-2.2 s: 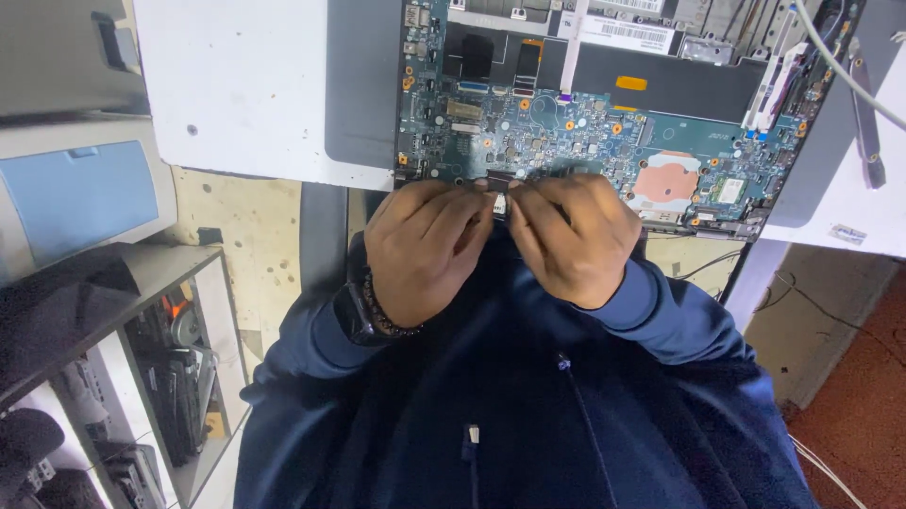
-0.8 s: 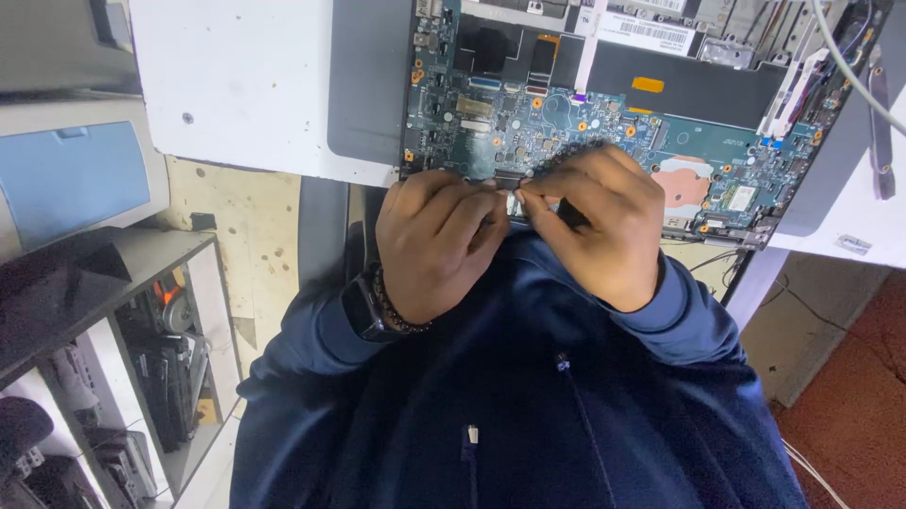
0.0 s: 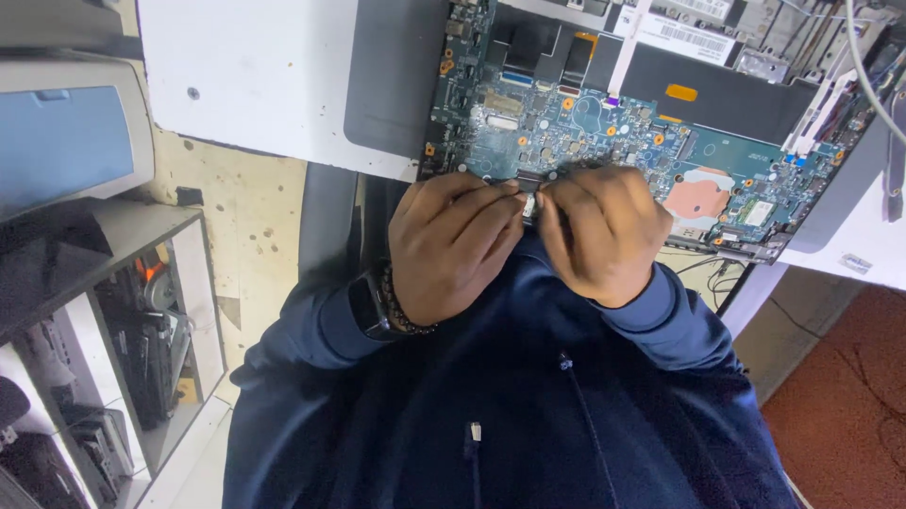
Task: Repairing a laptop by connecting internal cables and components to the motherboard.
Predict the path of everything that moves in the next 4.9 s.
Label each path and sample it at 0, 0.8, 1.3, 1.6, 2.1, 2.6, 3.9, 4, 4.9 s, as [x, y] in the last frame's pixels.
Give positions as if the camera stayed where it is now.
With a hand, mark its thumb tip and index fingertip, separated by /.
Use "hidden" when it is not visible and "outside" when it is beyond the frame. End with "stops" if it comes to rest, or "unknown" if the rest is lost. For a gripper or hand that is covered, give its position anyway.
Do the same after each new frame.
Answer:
left hand: [522, 191]/[523, 201] [513, 189]/[518, 208] [513, 190]/[518, 205] [512, 190]/[516, 204] [509, 190]/[515, 207] [518, 194]/[521, 200] [535, 196]/[543, 184] [530, 199]/[542, 183] [534, 207]/[556, 180]
right hand: [543, 195]/[552, 192] [537, 204]/[549, 196] [541, 201]/[549, 197] [544, 189]/[564, 210] [544, 182]/[559, 205] [548, 191]/[562, 213] [555, 211]/[548, 195] [568, 209]/[563, 187] [657, 302]/[641, 267]

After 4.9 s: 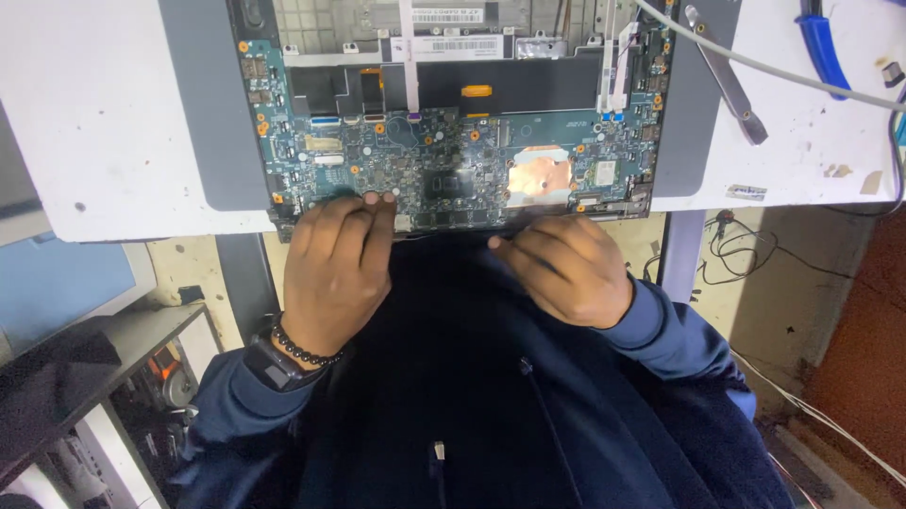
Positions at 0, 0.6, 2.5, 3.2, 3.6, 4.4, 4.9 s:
yellow and black screwdriver: outside outside [836, 112] [699, 189] [678, 189] [648, 203] [661, 213]
left hand: [378, 225]/[393, 196] [488, 266]/[489, 233] [511, 284]/[517, 270] [579, 234]/[593, 208] [575, 236]/[593, 209] [579, 238]/[599, 203] [652, 272]/[760, 215]
right hand: [516, 281]/[501, 253] [708, 110]/[730, 95] [886, 86]/[806, 113] [671, 184]/[651, 203] [658, 179]/[635, 193] [610, 187]/[623, 178] [624, 219]/[628, 211]

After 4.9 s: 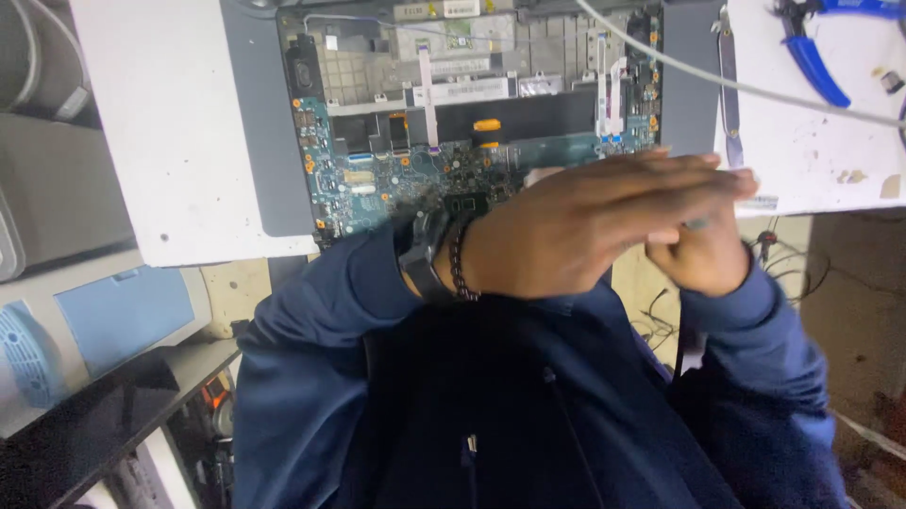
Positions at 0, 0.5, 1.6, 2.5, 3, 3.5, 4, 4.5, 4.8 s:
yellow and black screwdriver: [658, 205] [669, 211] [661, 185] [647, 190] [641, 189] [649, 198] [657, 190] [732, 100] [702, 94]
left hand: [640, 246]/[733, 187] [645, 186]/[709, 208] [686, 199]/[669, 199] [684, 205]/[646, 188] [628, 178]/[700, 194] [691, 233]/[675, 196] [661, 228]/[668, 187] [525, 361]/[546, 303] [392, 259]/[374, 235]
right hand: [639, 221]/[642, 214] [637, 210]/[637, 191] [646, 209]/[619, 193] [654, 201]/[634, 199] [634, 190]/[627, 193] [631, 197]/[642, 182] [658, 200]/[635, 181] [727, 126]/[738, 90] [685, 114]/[701, 89]

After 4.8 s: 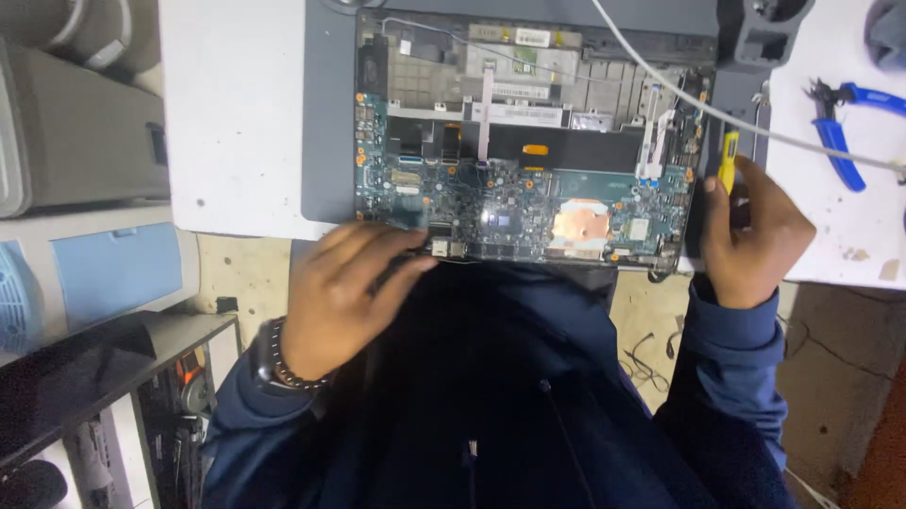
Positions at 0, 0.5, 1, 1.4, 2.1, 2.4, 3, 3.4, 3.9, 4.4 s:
yellow and black screwdriver: [728, 164] [711, 132] stops
left hand: [434, 264]/[422, 239] [409, 246]/[395, 229] [527, 183]/[534, 168] [633, 170]/[625, 178] [659, 166]/[642, 166] [649, 160]/[627, 174] [647, 163]/[635, 168] [646, 195]/[620, 189] [647, 201]/[614, 196] [648, 204]/[615, 196]
right hand: [713, 179]/[730, 159] [698, 176]/[730, 149] [662, 188]/[679, 156] [672, 173]/[667, 169] [659, 166]/[661, 160] [656, 160]/[659, 159] [659, 156]/[663, 160] [663, 155]/[661, 161] [663, 159]/[662, 163] [668, 162]/[669, 164]

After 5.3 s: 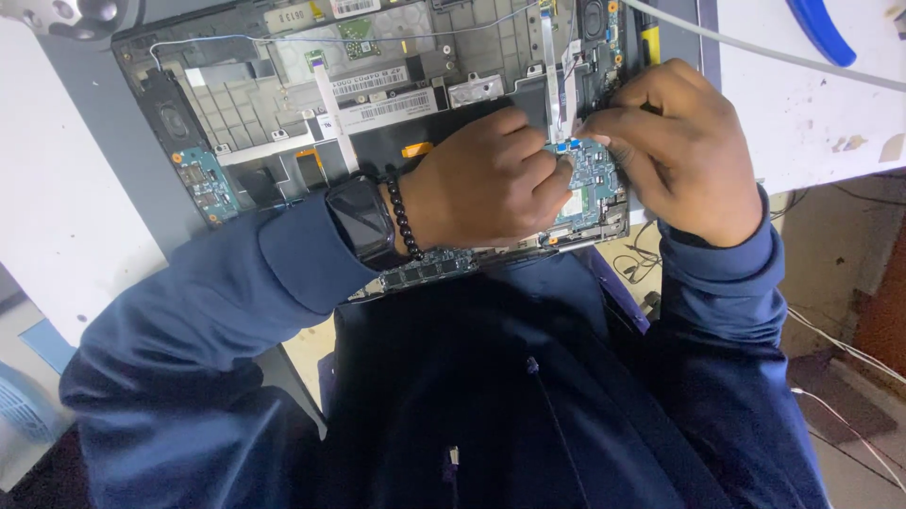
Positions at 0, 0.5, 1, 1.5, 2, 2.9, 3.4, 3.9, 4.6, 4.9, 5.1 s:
left hand: [572, 184]/[548, 170] [570, 180]/[536, 177] [569, 180]/[544, 172] [564, 172]/[535, 179] [560, 168]/[531, 185] [566, 162]/[533, 178] [566, 173]/[577, 152] [566, 177]/[575, 155] [565, 171]/[569, 156] [563, 172]/[567, 156] [565, 172]/[560, 161]
right hand: [615, 124]/[580, 128] [616, 117]/[581, 129] [597, 127]/[575, 130] [584, 128]/[577, 132] [577, 130]/[580, 126] [594, 122]/[594, 133] [600, 120]/[580, 124] [623, 118]/[588, 127] [610, 141]/[587, 127] [592, 138]/[609, 132] [589, 143]/[589, 129]

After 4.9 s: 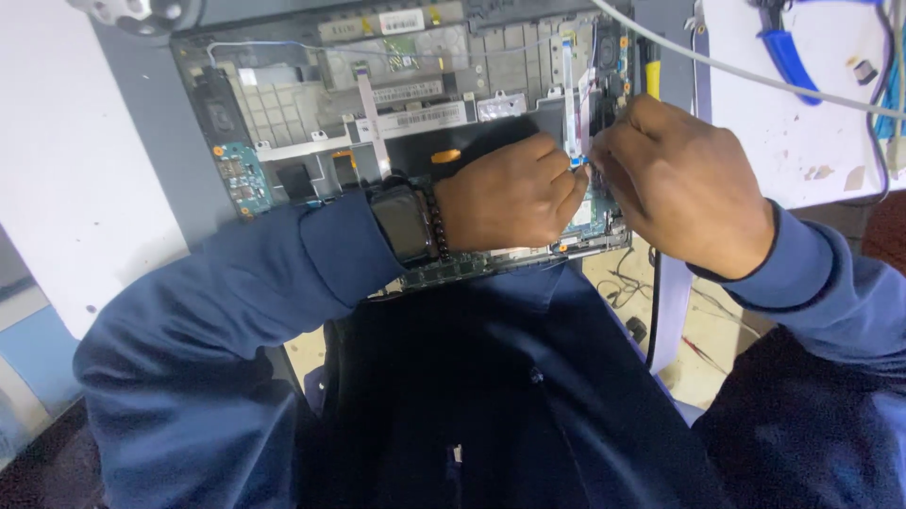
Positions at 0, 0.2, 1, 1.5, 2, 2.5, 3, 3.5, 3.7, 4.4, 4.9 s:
bent white ribbon cable with blue tip: [585, 113] [586, 108] [586, 103] [584, 100] [588, 112] [586, 95] hidden hidden hidden hidden hidden
left hand: [575, 183]/[579, 169] [577, 183]/[572, 173] [577, 185]/[580, 168] [571, 186]/[578, 170] [582, 182]/[582, 169] [573, 166]/[587, 154] [580, 143]/[582, 146] [596, 138]/[560, 152] [610, 161]/[563, 151] [553, 145]/[514, 145] [488, 163]/[457, 165]
right hand: [601, 154]/[616, 150] [599, 159]/[599, 146] [600, 144]/[594, 139] [613, 166]/[600, 142] [636, 135]/[626, 140] [618, 197]/[601, 171] [625, 208]/[604, 188] [627, 203]/[608, 187] stops

